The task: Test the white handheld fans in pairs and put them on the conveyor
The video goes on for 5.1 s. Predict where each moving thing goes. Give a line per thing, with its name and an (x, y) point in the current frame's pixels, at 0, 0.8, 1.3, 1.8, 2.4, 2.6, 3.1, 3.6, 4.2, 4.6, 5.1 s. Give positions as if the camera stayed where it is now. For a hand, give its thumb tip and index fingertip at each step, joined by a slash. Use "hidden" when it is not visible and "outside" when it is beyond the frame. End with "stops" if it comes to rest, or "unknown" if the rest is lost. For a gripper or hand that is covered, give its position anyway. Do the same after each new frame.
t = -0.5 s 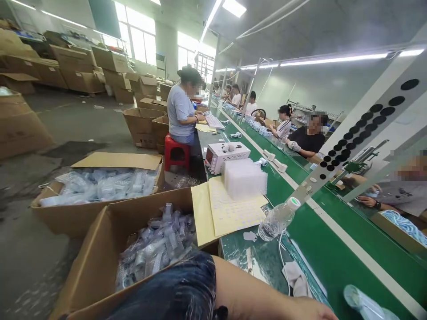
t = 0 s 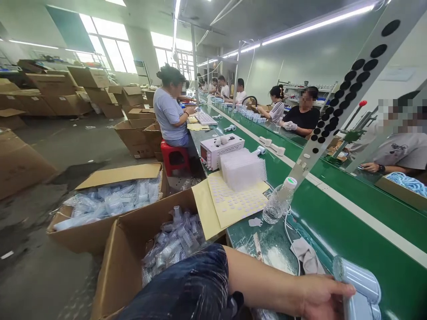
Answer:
pale blue-white handheld fan: (355, 292) (344, 276) (339, 273) (342, 276) (329, 267) (329, 265) (338, 279) outside (372, 318) outside outside
pale blue-white handheld fan: (360, 276) (375, 308) (367, 290) (365, 288) (361, 287) (360, 283) (369, 294) outside outside outside outside
white charging cable: (288, 233) (288, 233) outside outside outside outside outside outside stops
left hand: (360, 296)/(350, 299) (343, 258)/(355, 284) (330, 249)/(349, 285) (329, 255)/(348, 293) (313, 235)/(339, 286) (311, 231)/(337, 282) (319, 255)/(342, 299) outside outside outside outside

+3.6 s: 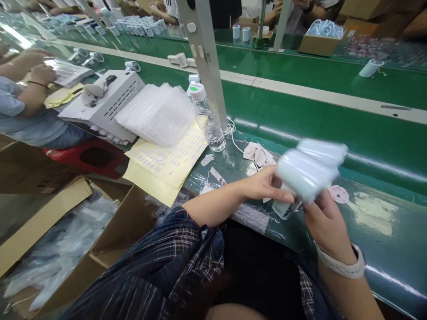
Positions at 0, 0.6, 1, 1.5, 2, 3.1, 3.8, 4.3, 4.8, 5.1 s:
pale blue-white handheld fan: (297, 180) (293, 168) (300, 168) (295, 168) (295, 165) (262, 146) (271, 163) (271, 162) (267, 160) (282, 165)
pale blue-white handheld fan: (322, 158) (362, 198) (360, 194) (350, 199) (344, 200) (281, 146) (294, 163) (294, 161) (294, 158) (312, 160)
white wiping cloth: (258, 155) (258, 155) (258, 155) (258, 155) (258, 155) hidden (300, 174) (298, 174) (302, 171) (289, 167)
left hand: (293, 194)/(298, 182) (300, 194)/(298, 171) (300, 196)/(300, 175) (303, 186)/(295, 171) (301, 184)/(294, 169) (244, 129)/(276, 150) (251, 148)/(280, 175) (252, 150)/(278, 172) (242, 150)/(275, 175) (273, 164)/(294, 173)
right hand: (305, 196)/(308, 178) (335, 211)/(338, 200) (333, 208)/(334, 200) (331, 208)/(329, 194) (328, 208)/(324, 198) (269, 150)/(270, 157) (290, 172)/(307, 172) (288, 173)/(306, 171) (299, 165)/(299, 162) (304, 178)/(306, 165)

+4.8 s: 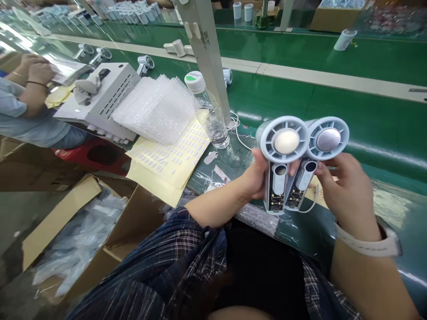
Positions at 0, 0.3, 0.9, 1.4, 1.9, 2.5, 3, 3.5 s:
pale blue-white handheld fan: (280, 161) (298, 166) (311, 171) (318, 175) (305, 171) (321, 174) (314, 173) (316, 199)
pale blue-white handheld fan: (315, 158) (335, 159) (364, 186) (375, 193) (365, 195) (372, 196) (358, 193) (393, 235)
white wiping cloth: (319, 171) (304, 165) (276, 156) stops
left hand: (253, 150)/(288, 176) (289, 166)/(310, 174) (293, 177)/(314, 160) (313, 192)/(326, 166) (306, 162)/(315, 163) (314, 177)/(317, 164) (310, 167)/(303, 167) (323, 204)/(334, 190)
right hand: (315, 164)/(315, 160) (324, 179)/(325, 164) (360, 203)/(345, 185) (372, 196)/(336, 179) (374, 193)/(333, 192) (367, 191)/(354, 176) (358, 189)/(338, 180) (323, 226)/(371, 201)

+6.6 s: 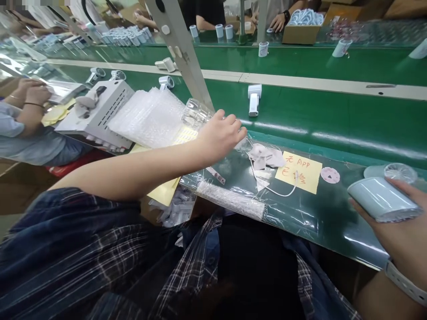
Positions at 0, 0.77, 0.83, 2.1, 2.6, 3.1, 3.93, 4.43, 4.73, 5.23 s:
pale blue-white handheld fan: (380, 199) (338, 176) (325, 170) (275, 169) (269, 177) (286, 181) (270, 161) (265, 183) (268, 186) (276, 191)
white wiping cloth: (266, 157) (266, 157) (266, 157) (273, 164) (283, 155) (291, 147) (270, 148) stops
clear plastic water bottle: (215, 124) (203, 116) (202, 117) (206, 115) stops
left hand: (230, 130)/(237, 134) (222, 124)/(201, 107) (219, 124)/(196, 106) (289, 198)/(280, 189) (283, 198)/(283, 180) (279, 200)/(276, 187) (270, 168)/(279, 177) (189, 156)/(193, 151) (193, 151)/(197, 147) (252, 171)/(245, 169)
right hand: (350, 198)/(384, 179) (304, 179)/(323, 168) (298, 177)/(317, 166) (272, 158)/(279, 142) unknown

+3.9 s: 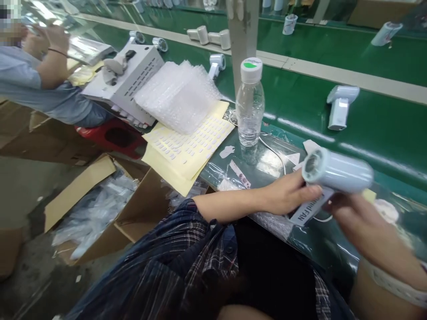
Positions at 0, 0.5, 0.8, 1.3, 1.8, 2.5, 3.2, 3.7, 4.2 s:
pale blue-white handheld fan: (327, 182) (305, 202) (309, 208) (324, 219) (337, 212) (329, 208) (331, 205) (300, 190) (313, 192)
bubble wrap bag: hidden hidden hidden hidden (183, 94) (164, 93) (278, 149) (272, 151) (282, 154)
left hand: (338, 197)/(328, 201) (214, 146)/(218, 141) (218, 141)/(223, 138) (314, 197)/(298, 188) (173, 102)/(168, 93) (124, 75)/(128, 77) (300, 184)/(296, 185) (287, 164)/(296, 156) (310, 176)/(334, 163)

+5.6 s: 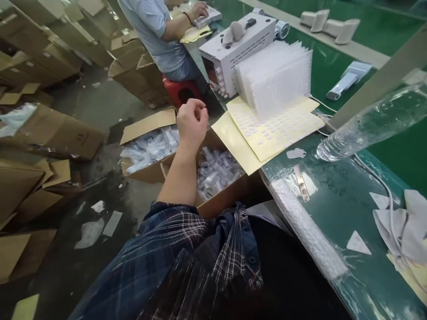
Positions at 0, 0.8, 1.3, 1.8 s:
pale blue-white handheld fan: hidden hidden outside (372, 246)
bubble wrap bag: hidden (266, 55) (359, 196) (363, 197)
left hand: (205, 106)/(204, 108) (264, 45)/(252, 47) (356, 246)/(360, 247) (393, 263)/(394, 255)

